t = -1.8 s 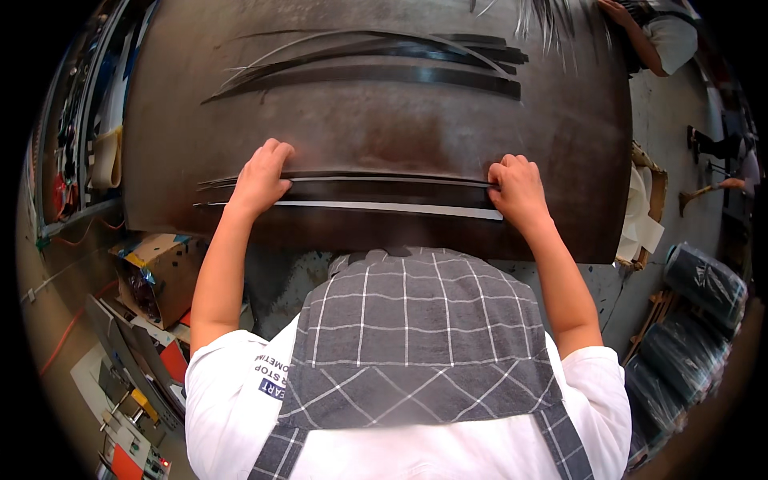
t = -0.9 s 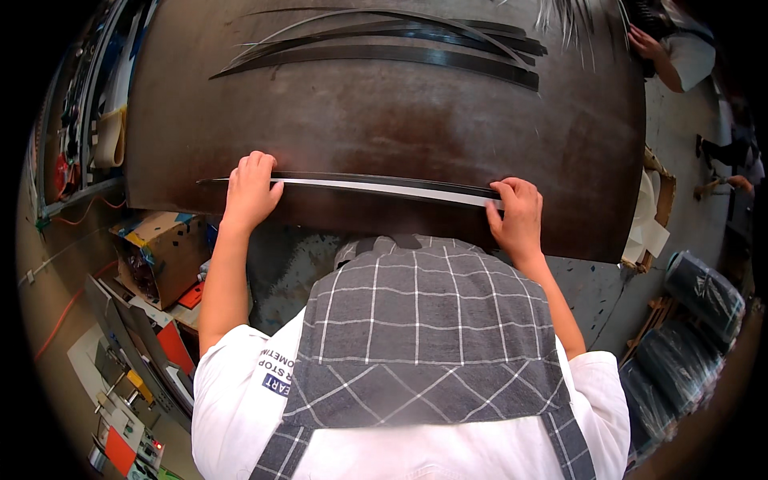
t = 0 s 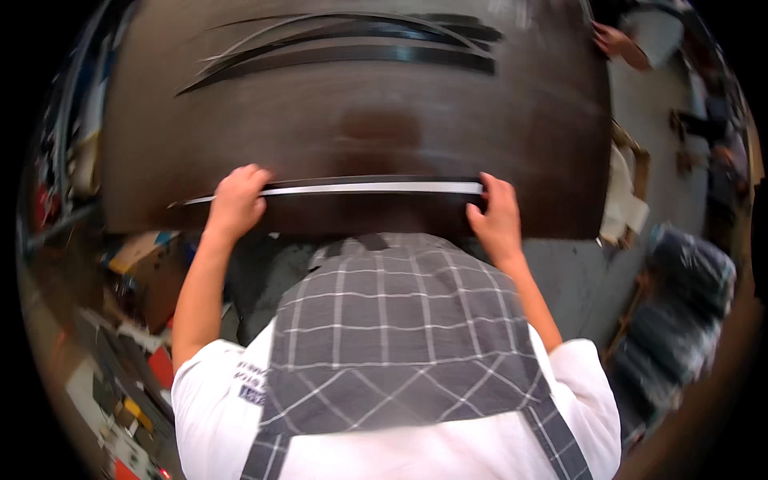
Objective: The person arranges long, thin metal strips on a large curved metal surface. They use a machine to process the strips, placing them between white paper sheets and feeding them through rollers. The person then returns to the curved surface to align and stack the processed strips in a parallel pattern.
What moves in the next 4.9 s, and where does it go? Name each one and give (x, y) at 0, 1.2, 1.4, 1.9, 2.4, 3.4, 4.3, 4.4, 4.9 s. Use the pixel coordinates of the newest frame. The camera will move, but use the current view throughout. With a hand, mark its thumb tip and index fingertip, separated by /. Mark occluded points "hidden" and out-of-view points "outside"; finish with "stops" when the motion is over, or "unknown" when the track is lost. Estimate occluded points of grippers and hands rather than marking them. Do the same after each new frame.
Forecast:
bundle of black and silver tapered strips: (366, 186) (335, 194) (335, 196) (339, 226) (272, 259) (218, 410) (182, 424) stops
left hand: (255, 196)/(264, 180) (261, 207)/(266, 185) (285, 236)/(269, 187) (278, 225)/(283, 214) (247, 289)/(247, 276) (240, 429)/(238, 426) (195, 436)/(192, 434) stops
right hand: (475, 206)/(485, 176) (467, 204)/(460, 188) (436, 225)/(446, 186) (456, 236)/(449, 223) (395, 199)/(374, 190) (186, 373)/(181, 372) (164, 402)/(160, 402) (166, 406)/(160, 406) (160, 458)/(155, 466)

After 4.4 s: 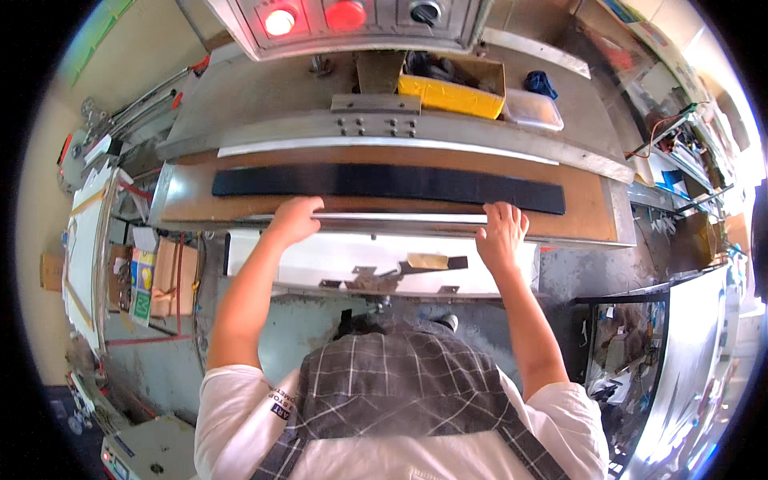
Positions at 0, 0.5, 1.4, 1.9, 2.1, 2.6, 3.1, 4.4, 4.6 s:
bundle of black and silver tapered strips: (384, 217) (374, 212) (384, 218) (377, 216) (380, 221) (380, 218) (376, 212) (319, 265) (298, 299)
white paper sheet: (386, 143) (386, 143) (386, 143) (386, 143) (385, 128) (385, 117) (388, 78) (366, 207) (380, 210)
left hand: (313, 220)/(319, 210) (319, 216)/(327, 206) (318, 222)/(323, 214) (310, 220)/(316, 215) (309, 227)/(315, 221) (308, 225)/(314, 218) (310, 212)/(316, 207) (286, 277)/(292, 262) (243, 302)/(250, 290)
right hand: (484, 228)/(487, 208) (354, 73)/(339, 9) outside (447, 140)/(455, 137) (447, 143)/(445, 133) (449, 121)/(450, 120) (453, 71)/(439, 61) (471, 272)/(450, 249) (434, 300)/(428, 259)

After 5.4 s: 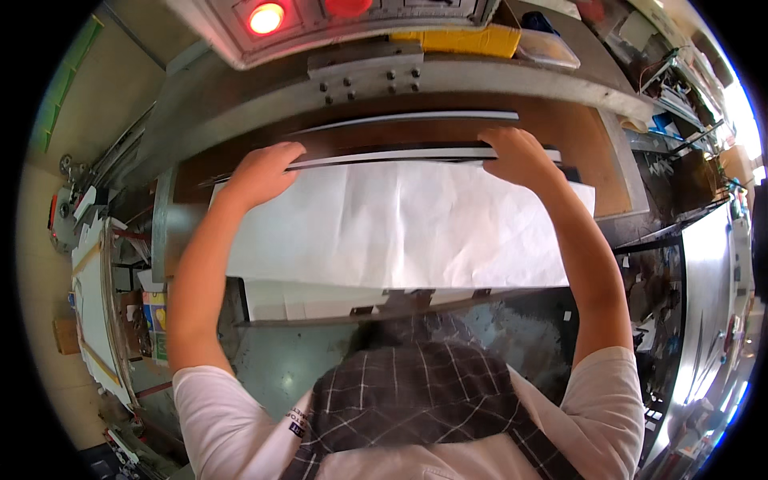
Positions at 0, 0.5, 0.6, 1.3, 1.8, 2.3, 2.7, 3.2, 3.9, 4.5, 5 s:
bundle of black and silver tapered strips: (378, 155) (389, 139) (389, 137) (390, 115) (405, 112) (383, 117) (380, 116) (385, 109) stops
white paper sheet: (398, 224) (398, 224) (398, 224) (398, 224) (398, 224) (398, 224) (398, 224) (389, 230) (400, 227) (377, 164) (365, 151)
left hand: (293, 173)/(297, 156) (316, 149)/(324, 138) (314, 151)/(322, 140) (308, 135)/(304, 124) (298, 140)/(293, 123) (304, 139)/(300, 132) (296, 137)/(292, 129) (213, 269)/(207, 273) (223, 257)/(223, 252) (182, 235)/(183, 230) (173, 210)/(174, 200)
right hand: (491, 163)/(483, 143) (465, 146)/(464, 134) (468, 142)/(467, 129) (471, 114)/(464, 103) (503, 112)/(508, 98) (493, 111)/(499, 92) (495, 107)/(498, 94) (593, 263)/(594, 270) (586, 266)/(584, 260) (568, 181)/(567, 179) (535, 146)/(530, 144)

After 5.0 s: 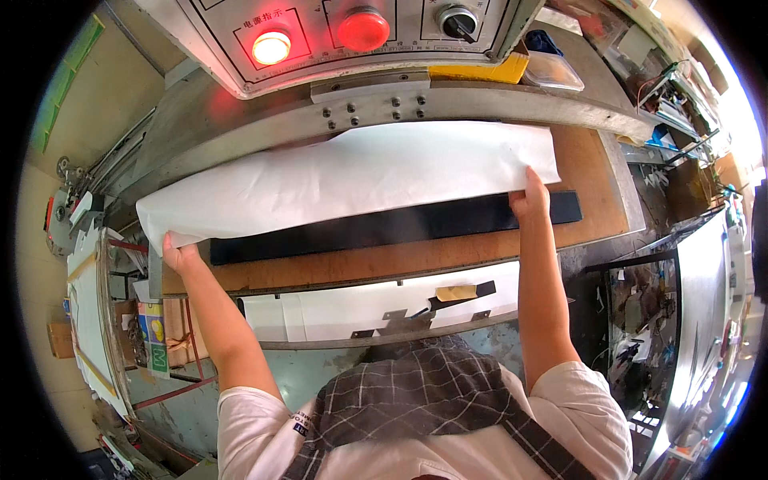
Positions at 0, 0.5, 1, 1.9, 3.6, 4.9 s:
white paper sheet: (360, 175) (356, 210) (346, 174) (363, 151) (371, 148) (371, 148)
bundle of black and silver tapered strips: (433, 186) (433, 186) (433, 186) (433, 186) (397, 195) (403, 186)
left hand: (167, 232)/(168, 221) (162, 266)/(164, 257) (170, 266)/(170, 254) (203, 194)/(205, 184) (313, 210)/(310, 198) (306, 213)/(303, 201)
right hand: (529, 166)/(524, 163) (548, 215)/(545, 210) (512, 138)/(509, 133) (530, 128)/(526, 121) (472, 189)/(470, 179) (489, 185)/(485, 174)

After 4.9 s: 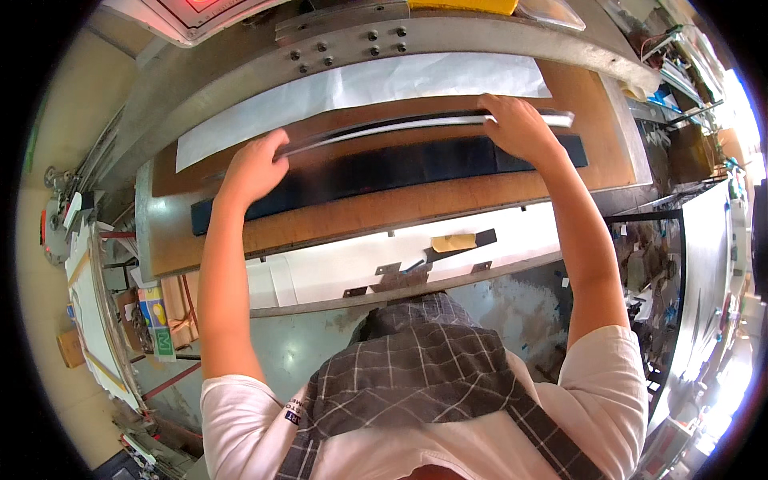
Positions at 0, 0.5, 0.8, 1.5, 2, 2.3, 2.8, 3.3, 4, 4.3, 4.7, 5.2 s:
bundle of black and silver tapered strips: (390, 125) (407, 269) (396, 274) (409, 285) (399, 269) (400, 266) (403, 270) (402, 261) (382, 258) (376, 265) (383, 266) (390, 261)
left hand: (287, 165)/(283, 152) (331, 283)/(335, 272) (337, 284)/(336, 274) (334, 289)/(333, 283) (333, 281)/(332, 271) (342, 271)/(339, 262) (349, 274)/(341, 264) (335, 265)/(334, 253) (329, 264)/(330, 256) (331, 267)/(331, 261) (330, 267)/(328, 260) (321, 265)/(321, 255)
right hand: (489, 124)/(484, 112) (483, 265)/(486, 245) (490, 260)/(485, 242) (492, 255)/(490, 244) (482, 255)/(481, 239) (472, 253)/(483, 214) unknown

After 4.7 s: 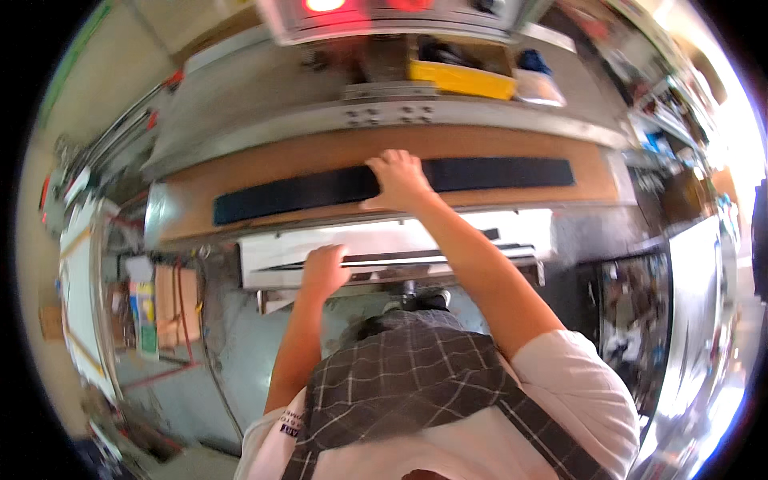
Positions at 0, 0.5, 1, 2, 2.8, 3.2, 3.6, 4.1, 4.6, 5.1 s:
bundle of black and silver tapered strips: (394, 258) (400, 255) (409, 254) (614, 371) (691, 360) (695, 305) (687, 277) (702, 301) stops
wide black tapered strip: hidden hidden hidden (683, 365) (683, 365) (683, 365) (683, 365) (676, 371) (673, 380) (678, 381)
left hand: (343, 265)/(341, 258) (334, 262)/(335, 253) (332, 260)/(334, 251) (570, 309)/(573, 298) (673, 324)/(677, 320) (680, 287)/(681, 282) (675, 259)/(677, 251) (675, 362)/(683, 356) stops
right hand: (365, 206)/(371, 161) (465, 146)/(480, 146) (491, 163)/(508, 153) (590, 373)/(595, 369) (676, 378)/(681, 374) (672, 374)/(678, 369) (660, 399)/(661, 397) (664, 410)/(662, 415) (663, 412)/(664, 413) (671, 412)/(672, 412)

